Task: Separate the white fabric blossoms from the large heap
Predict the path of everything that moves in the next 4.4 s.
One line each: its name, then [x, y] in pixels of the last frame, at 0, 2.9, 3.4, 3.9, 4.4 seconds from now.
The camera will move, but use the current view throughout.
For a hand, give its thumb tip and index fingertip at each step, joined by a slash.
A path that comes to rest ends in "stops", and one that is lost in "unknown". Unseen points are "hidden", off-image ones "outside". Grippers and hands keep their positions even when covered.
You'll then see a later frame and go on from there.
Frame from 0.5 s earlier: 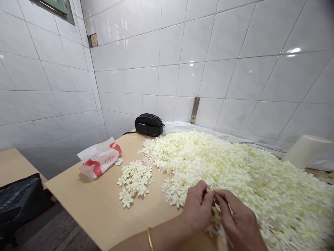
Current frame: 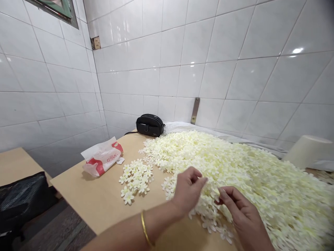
left hand: [204, 177]/[202, 181] [159, 156]/[161, 157] [161, 148]/[162, 151] [163, 151]/[161, 153] [153, 157]/[153, 158]

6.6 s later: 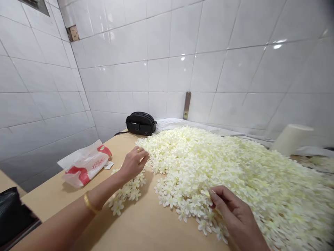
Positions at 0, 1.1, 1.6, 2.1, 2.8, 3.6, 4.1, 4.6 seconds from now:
small stack of white fabric blossoms: [208, 195] [212, 194] [211, 193] [208, 194] [221, 190] [224, 189] [222, 191] [220, 193]
left hand: [148, 156]/[149, 160] [197, 189]/[198, 196] [200, 193]/[204, 198] [198, 189]/[202, 194] [218, 147]/[215, 151] [232, 173]/[227, 173] unknown
right hand: [212, 193]/[212, 202] [217, 191]/[216, 199] [217, 193]/[215, 201] [218, 197]/[215, 203] [231, 193]/[228, 200] [232, 192]/[229, 199] [229, 193]/[226, 200] [228, 191]/[225, 197]

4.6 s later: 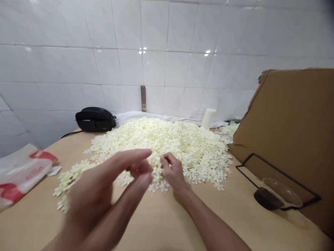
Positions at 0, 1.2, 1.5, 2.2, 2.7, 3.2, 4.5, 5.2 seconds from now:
small stack of white fabric blossoms: [159, 161] [150, 170] [150, 168] [150, 168] [150, 169] [145, 167] stops
white fabric blossom: hidden hidden hidden hidden hidden [157, 163] [158, 163] [171, 145]
right hand: [163, 158]/[162, 163] [153, 168]/[152, 175] [154, 164]/[154, 170] [154, 168]/[152, 175] [154, 167]/[155, 173] [157, 162]/[158, 167] [160, 160]/[159, 166] [172, 146]/[170, 146]

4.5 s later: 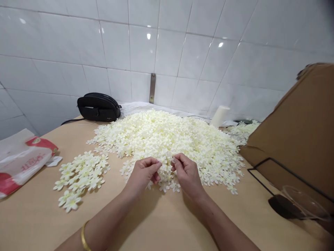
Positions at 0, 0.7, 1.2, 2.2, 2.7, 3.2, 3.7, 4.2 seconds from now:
small stack of white fabric blossoms: [162, 165] [161, 164] [164, 165] [159, 166] [164, 169] [155, 160] [152, 161] [159, 167]
white fabric blossom: [172, 161] [184, 142] hidden hidden hidden hidden hidden hidden
white fabric blossom: hidden hidden hidden hidden hidden [179, 157] [166, 164] hidden
left hand: [163, 163]/[161, 168] [161, 161]/[159, 166] [165, 165]/[163, 170] [160, 167]/[158, 157] [167, 169]/[162, 159] [156, 162]/[154, 156] [153, 159]/[149, 153] [159, 168]/[157, 157]
right hand: [175, 159]/[173, 165] [185, 143]/[182, 143] [170, 159]/[170, 166] [166, 169]/[159, 171] [170, 170]/[167, 178] [180, 157]/[177, 161] [170, 167]/[166, 169] [167, 169]/[160, 164]

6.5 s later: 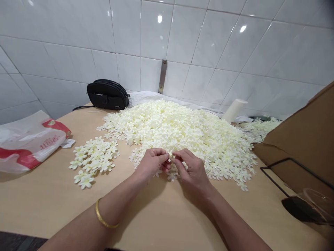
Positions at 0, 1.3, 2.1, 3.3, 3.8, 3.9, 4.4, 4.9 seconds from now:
right hand: [178, 158]/[172, 157] [179, 156]/[175, 161] [181, 159]/[174, 153] [179, 158]/[174, 163] [179, 159]/[174, 162] [179, 160]/[173, 163] [177, 160]/[171, 163] [182, 153]/[180, 156]

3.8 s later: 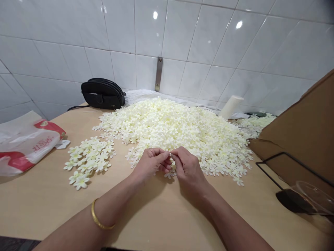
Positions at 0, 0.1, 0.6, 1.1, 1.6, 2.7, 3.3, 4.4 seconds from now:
small stack of white fabric blossoms: [171, 155] [171, 157] [168, 156] [169, 153] [162, 149] [165, 150] [167, 153] [166, 150]
left hand: [173, 154]/[169, 160] [172, 153]/[169, 160] [171, 151]/[167, 158] [170, 153]/[164, 156] [163, 147]/[159, 152] [164, 144]/[165, 155] [168, 152]/[164, 157] [166, 147]/[160, 151]
right hand: [175, 157]/[170, 160] [175, 158]/[170, 160] [173, 157]/[168, 160] [177, 150]/[176, 154] [182, 130]/[179, 134] [173, 155]/[164, 155] [173, 152]/[167, 153] [178, 145]/[178, 152]

